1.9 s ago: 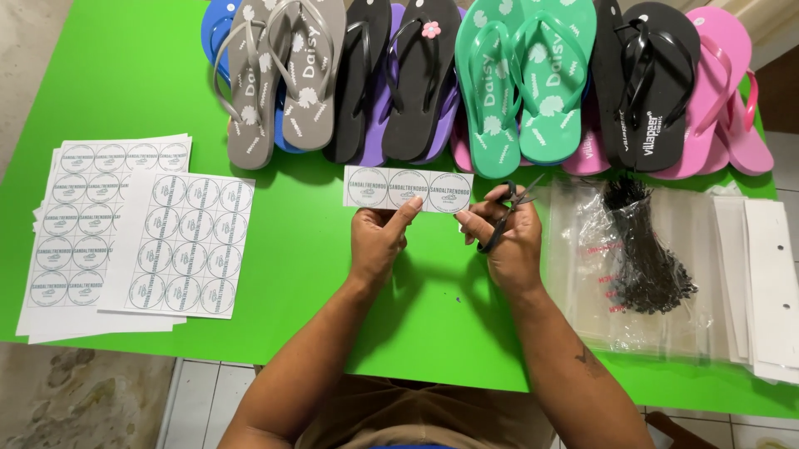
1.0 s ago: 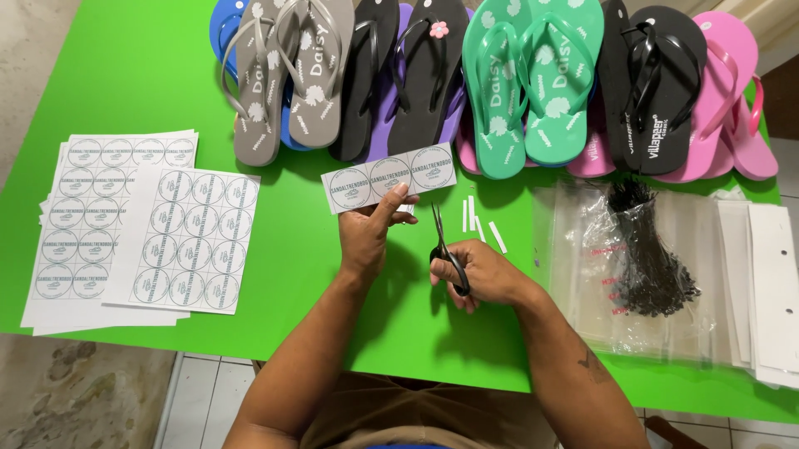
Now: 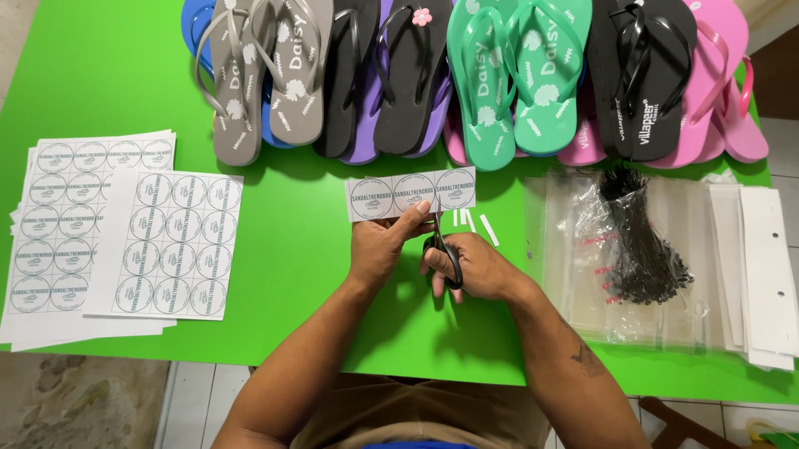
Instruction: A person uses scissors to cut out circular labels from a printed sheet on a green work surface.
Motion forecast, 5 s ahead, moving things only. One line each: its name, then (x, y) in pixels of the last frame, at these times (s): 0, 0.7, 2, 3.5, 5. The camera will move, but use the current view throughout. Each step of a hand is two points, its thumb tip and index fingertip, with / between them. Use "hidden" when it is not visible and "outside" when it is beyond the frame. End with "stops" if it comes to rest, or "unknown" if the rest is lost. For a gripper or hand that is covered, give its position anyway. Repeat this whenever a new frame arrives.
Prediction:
left hand: (427, 207)/(423, 200) (428, 208)/(422, 199) (426, 201)/(422, 192) (431, 194)/(427, 204) (444, 191)/(431, 203)

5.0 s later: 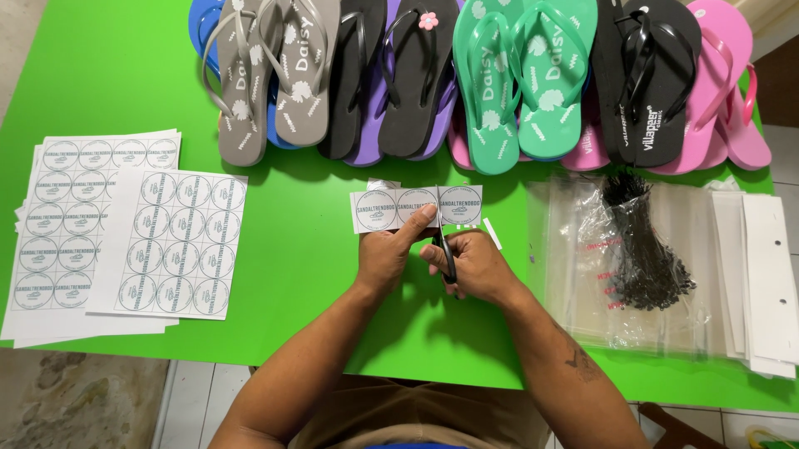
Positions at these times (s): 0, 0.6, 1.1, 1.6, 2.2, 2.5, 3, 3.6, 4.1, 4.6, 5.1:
black-handled scissors: (444, 246) (445, 246) (445, 245) (445, 245) (436, 251) (439, 244) (464, 223) (476, 222) (489, 214) (504, 210) (513, 205)
printed paper label strip: (416, 208) (416, 208) (416, 208) (416, 208) (382, 205) (325, 184) (351, 187) (396, 211) (425, 194) (431, 189) (432, 190)
square label with round logo: hidden hidden hidden hidden (441, 203) (386, 169) (379, 193) stops
left hand: (449, 195)/(435, 205) (454, 191)/(437, 205) (453, 188)/(437, 206) (454, 189)/(437, 208) (431, 207)/(415, 193) (370, 174)/(346, 164) (368, 198)/(357, 203) (450, 186)/(425, 201) (427, 191)/(420, 198) (422, 198)/(413, 205) (428, 199)/(419, 205)
right hand: (418, 249)/(433, 276) (418, 247)/(433, 276) (418, 246)/(433, 275) (418, 246)/(434, 277) (411, 261)/(435, 286) (415, 254)/(432, 280) (442, 221)/(440, 251) (427, 237)/(447, 204) (446, 217)/(471, 200) (463, 205)/(491, 190) (467, 202)/(495, 188)

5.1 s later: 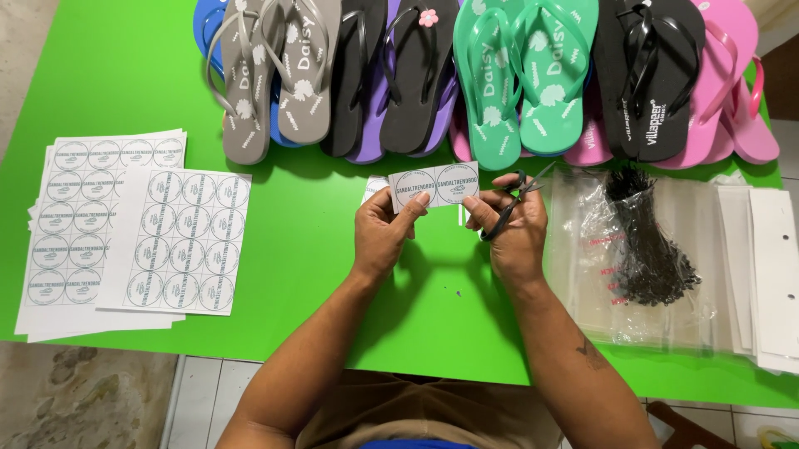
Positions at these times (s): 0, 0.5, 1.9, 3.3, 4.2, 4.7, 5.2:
black-handled scissors: (514, 201) (497, 209) (446, 245) stops
printed paper label strip: (433, 186) (419, 175) (436, 192) (433, 190) stops
left hand: (430, 195)/(421, 201) (414, 185)/(407, 192) (432, 199)/(426, 201) (432, 199)/(426, 199) (429, 196)/(423, 196) (428, 195)/(422, 195) (425, 191)/(419, 194)
right hand: (469, 198)/(497, 183) (462, 204)/(471, 191) (423, 244)/(438, 269) (422, 242)/(433, 271) (420, 244)/(437, 271) stops

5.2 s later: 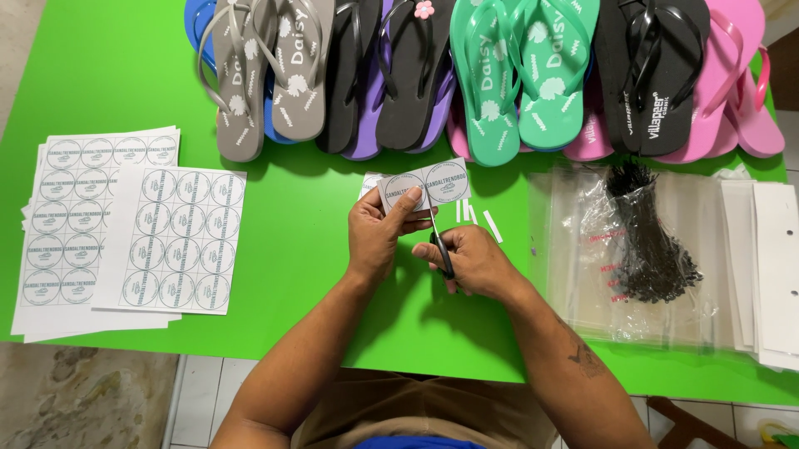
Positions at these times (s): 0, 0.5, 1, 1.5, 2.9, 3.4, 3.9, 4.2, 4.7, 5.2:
printed paper label strip: (423, 186) (431, 195) (431, 194) (431, 194) (431, 203) (431, 204) (412, 205) (411, 205) (411, 207) (383, 198)
square label with round logo: hidden hidden hidden hidden hidden hidden (453, 202) (454, 202) (452, 206) (417, 183)
left hand: (421, 188)/(416, 190) (429, 195)/(421, 195) (427, 195)/(421, 195) (427, 194)/(421, 194) (432, 196)/(425, 200) (432, 197)/(423, 200) (434, 196)/(425, 200) (435, 196)/(424, 202) (431, 200)/(421, 202) (404, 184)/(386, 174)
right hand: (413, 245)/(434, 270) (415, 243)/(434, 268) (416, 242)/(435, 269) (416, 243)/(436, 270) (415, 242)/(434, 267) (415, 242)/(434, 267) (414, 241)/(434, 268) (414, 241)/(435, 266) (415, 245)/(436, 268) (409, 267)/(435, 280)

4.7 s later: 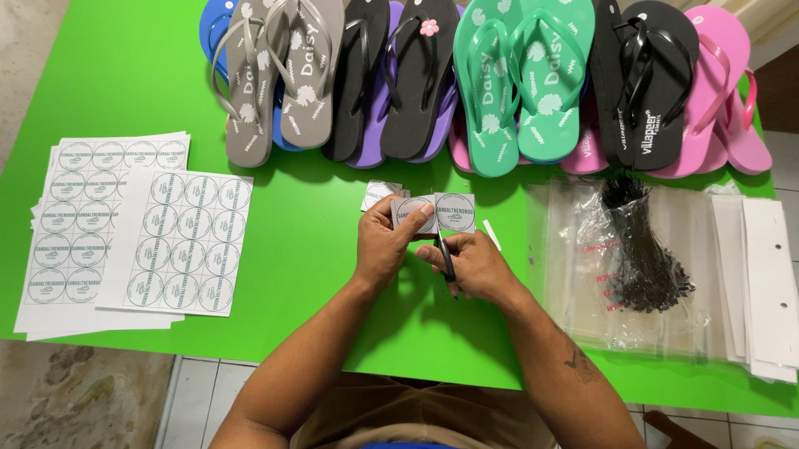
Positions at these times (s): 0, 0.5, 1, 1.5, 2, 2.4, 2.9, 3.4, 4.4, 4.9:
black-handled scissors: (443, 247) (431, 254) (462, 223) (464, 222) (475, 220) (485, 217) (484, 215) (493, 214) (491, 213) (487, 219)
printed paper label strip: (413, 215) (386, 205) (351, 197) (355, 200) (391, 212) (433, 214) (443, 201) (444, 223) (436, 204) (426, 202)
square label with round logo: (454, 213) (421, 190) (390, 195) (375, 193) stops
left hand: (433, 208)/(423, 210) (407, 192)/(390, 182) (367, 197)/(363, 181) (364, 204)/(365, 193) (406, 201)/(396, 187) (436, 218)/(425, 202) (428, 213)/(420, 209) (431, 222)/(425, 216) (437, 215)/(430, 214) (435, 207)/(426, 213)
right hand: (417, 251)/(436, 275) (410, 273)/(435, 287) (438, 224)/(444, 244) (439, 223)/(444, 243) (437, 226)/(451, 216) (451, 215)/(478, 199) (447, 217)/(475, 201) (458, 209)/(488, 195) (456, 210)/(485, 197) (451, 213)/(472, 202)

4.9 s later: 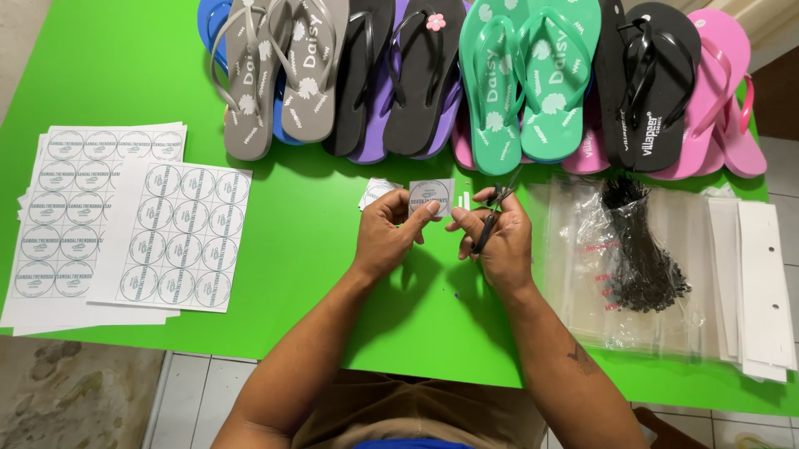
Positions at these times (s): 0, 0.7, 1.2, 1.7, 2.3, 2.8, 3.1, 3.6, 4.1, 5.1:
black-handled scissors: (491, 217) (441, 247) stops
printed paper label strip: (429, 198) (415, 189) (420, 194) (421, 195) (421, 194) (419, 193) (418, 193) (417, 192) (416, 191) (414, 200)
left hand: (439, 204)/(429, 209) (423, 193)/(415, 201) (427, 200)/(417, 209) (428, 200)/(418, 209) (428, 200)/(418, 208) stops
right hand: (455, 210)/(476, 199) (422, 247)/(428, 273) (422, 244)/(429, 270) (424, 242)/(431, 271) (422, 242)/(430, 272) (420, 242)/(431, 274) (419, 243)/(432, 276) stops

